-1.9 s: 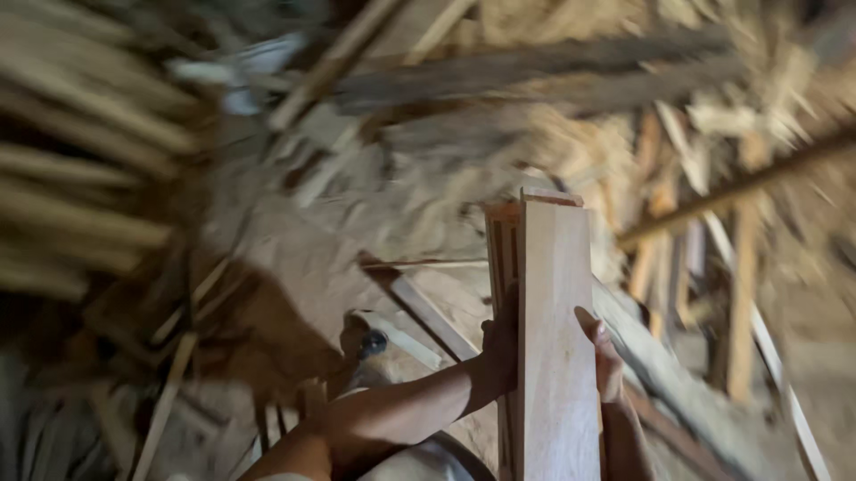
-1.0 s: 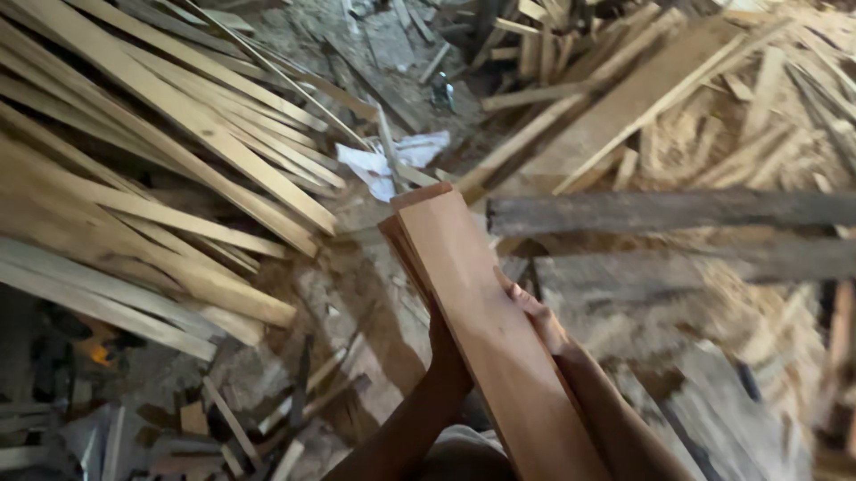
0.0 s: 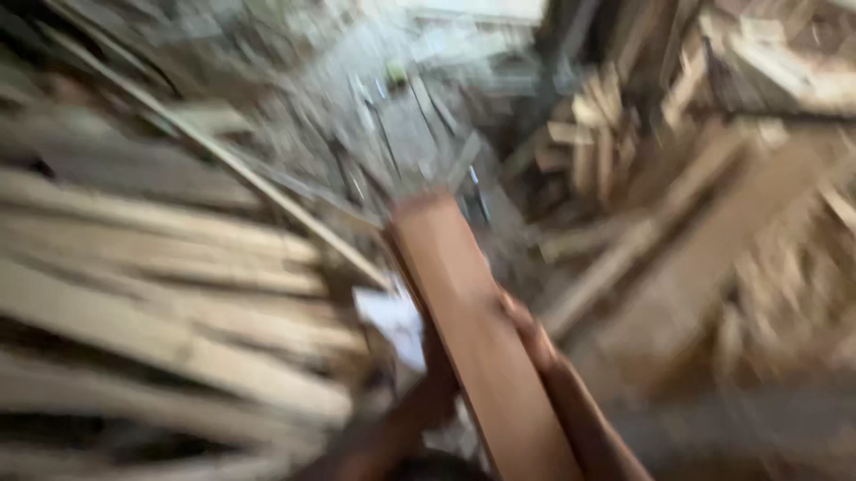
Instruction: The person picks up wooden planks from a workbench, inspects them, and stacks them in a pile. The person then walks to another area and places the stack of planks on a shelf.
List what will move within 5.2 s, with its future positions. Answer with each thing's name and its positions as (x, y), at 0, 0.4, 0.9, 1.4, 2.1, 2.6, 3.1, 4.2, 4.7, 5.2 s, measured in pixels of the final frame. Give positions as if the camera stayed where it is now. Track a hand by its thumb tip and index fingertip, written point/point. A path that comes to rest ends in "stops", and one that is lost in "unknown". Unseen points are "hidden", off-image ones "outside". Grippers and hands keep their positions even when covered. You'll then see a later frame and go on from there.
bundle of pinkish wooden planks: (484, 345) (462, 234) (468, 126) (463, 47) outside outside outside outside outside outside
left hand: (426, 294)/(449, 279) (412, 194)/(436, 191) (435, 97)/(454, 100) (425, 39)/(443, 44) outside outside outside outside outside outside

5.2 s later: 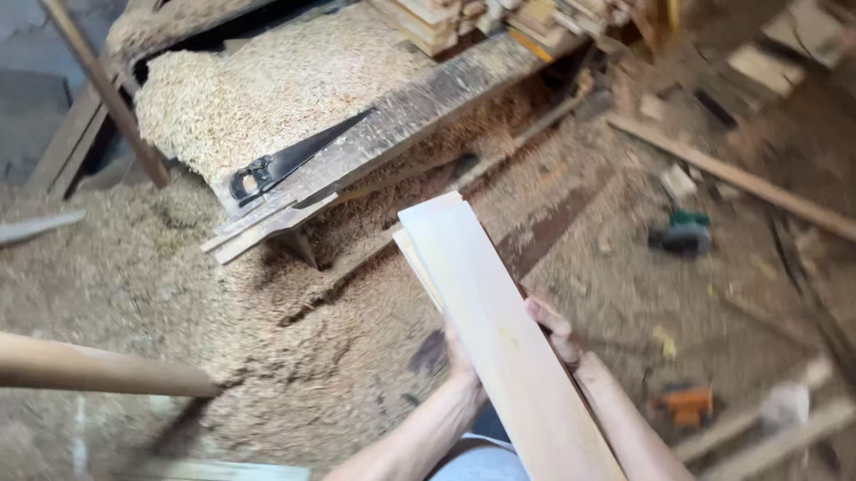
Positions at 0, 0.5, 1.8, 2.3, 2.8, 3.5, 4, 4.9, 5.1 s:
bundle of pinkish wooden planks: (506, 341) (522, 196) (407, 117) (399, 103) (388, 99) (383, 50) (375, 13) stops
left hand: (458, 296)/(497, 295) (472, 181)/(498, 172) (388, 150)/(382, 135) (374, 157)/(369, 176) (369, 141)/(369, 165) (363, 68)/(338, 84) (373, 10)/(351, 19) (344, 37)/(323, 46) (341, 67)/(319, 78)
right hand: (534, 304)/(508, 295) (531, 172)/(502, 180) (377, 123)/(379, 147) (414, 98)/(373, 87) (431, 96)/(387, 83) (399, 76)/(382, 46) (365, 34)/(377, 13) (409, 106)/(378, 99) (431, 136)/(400, 120)

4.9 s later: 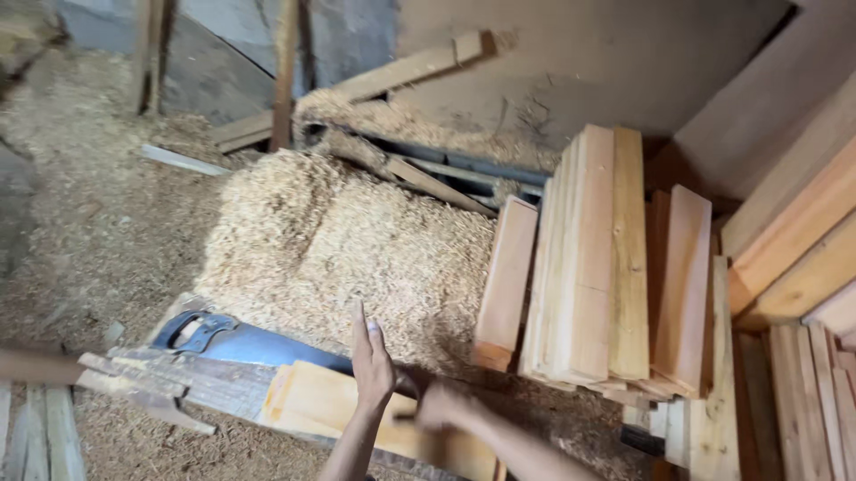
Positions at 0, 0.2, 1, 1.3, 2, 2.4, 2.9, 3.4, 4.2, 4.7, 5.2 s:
bundle of yellowish wooden planks: (381, 421) (388, 413) (400, 408) (455, 360) (508, 281) (507, 286) (507, 286) (507, 286) hidden hidden hidden
bundle of pinkish wooden planks: hidden hidden (375, 430) (375, 430) (375, 430) (375, 430) (376, 433) (420, 382) (502, 296) (490, 302) (490, 302)
bundle of pale yellow wooden planks: hidden hidden hidden hidden hidden hidden hidden (353, 432) (353, 432) (347, 431) (343, 410)
left hand: (371, 323)/(359, 301) (336, 345)/(321, 324) (342, 367)/(325, 348) (405, 347)/(388, 322) (425, 323)/(410, 298) (393, 344)/(381, 320) (335, 391)/(321, 370) (380, 381)/(363, 358) (395, 356)/(377, 337) (311, 423)/(289, 413) (357, 401)/(350, 395)
right hand: (397, 423)/(399, 366) (402, 461)/(407, 399) (417, 441)/(409, 381) (444, 371)/(475, 325) (479, 284)/(524, 270) (426, 328)/(436, 300) (411, 471)/(394, 408) (420, 414)/(444, 360) (467, 314)/(504, 281) (398, 466)/(363, 408) (381, 452)/(393, 380)

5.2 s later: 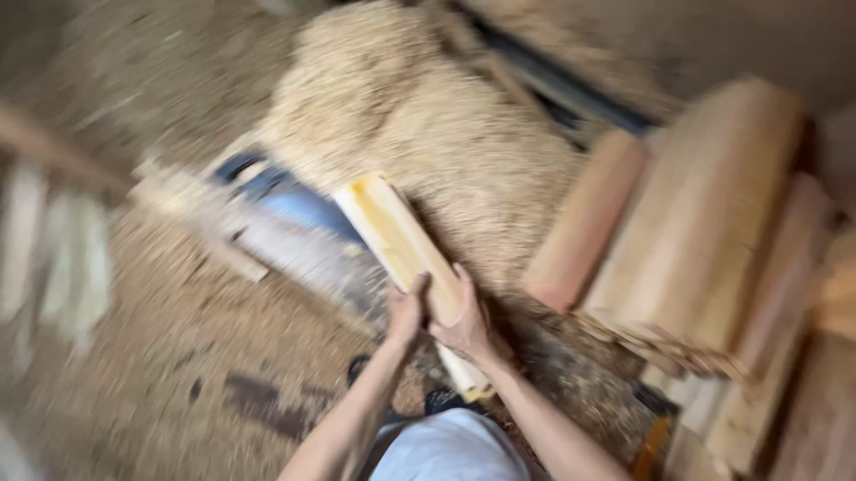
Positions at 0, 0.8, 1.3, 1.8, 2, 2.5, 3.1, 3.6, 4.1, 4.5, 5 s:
bundle of pale yellow wooden planks: (415, 278) (605, 205) (606, 198) (622, 203) (623, 199) (618, 202) hidden hidden hidden hidden hidden
left hand: (423, 275)/(411, 269) (553, 240)/(548, 237) (576, 272)/(574, 248) (561, 244)/(558, 227) (557, 238)/(556, 233) (455, 207)/(466, 192) (89, 381)/(119, 323) outside outside outside outside
right hand: (434, 326)/(459, 266) (562, 259)/(582, 261) (572, 254)/(574, 261) (560, 270)/(572, 252) (554, 275)/(580, 244) (493, 246)/(500, 223) (189, 361)/(173, 336) outside outside outside outside

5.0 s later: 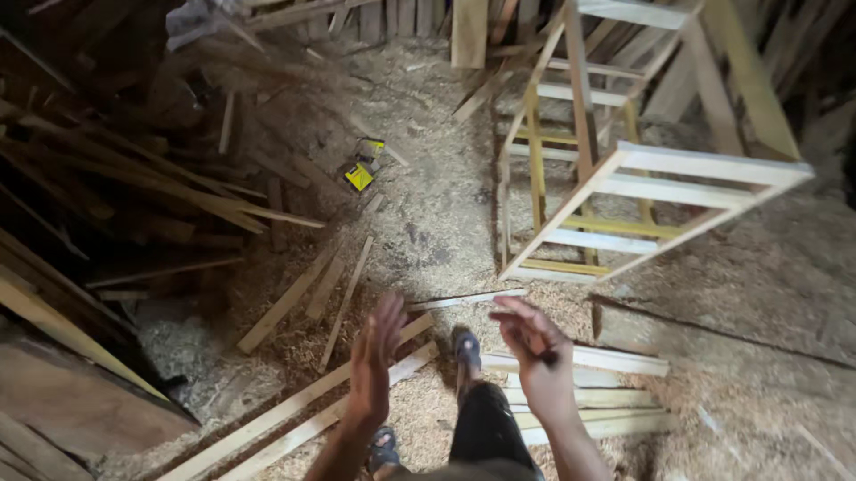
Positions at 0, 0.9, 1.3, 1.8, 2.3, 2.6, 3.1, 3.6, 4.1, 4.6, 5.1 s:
left hand: (370, 319)/(390, 292) (331, 14)/(327, 13) outside outside outside outside outside outside outside outside outside
right hand: (505, 330)/(501, 302) (421, 16)/(420, 1) outside outside outside outside outside outside outside outside outside

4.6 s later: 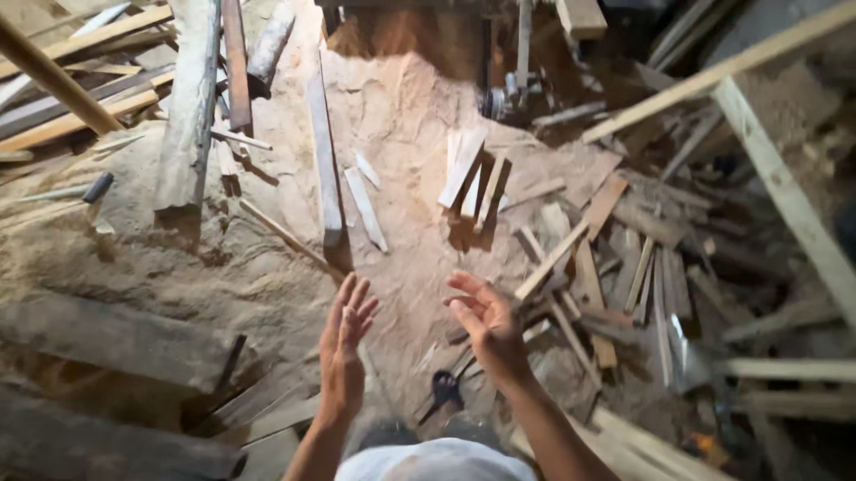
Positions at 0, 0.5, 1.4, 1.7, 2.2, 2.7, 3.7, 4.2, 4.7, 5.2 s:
left hand: (347, 311)/(349, 280) (333, 130)/(338, 123) outside outside outside outside (371, 6)/(357, 11) outside outside/(353, 7) outside
right hand: (458, 305)/(457, 276) (421, 144)/(418, 126) outside outside outside outside (377, 1)/outside outside outside/(388, 16) outside/(394, 8)

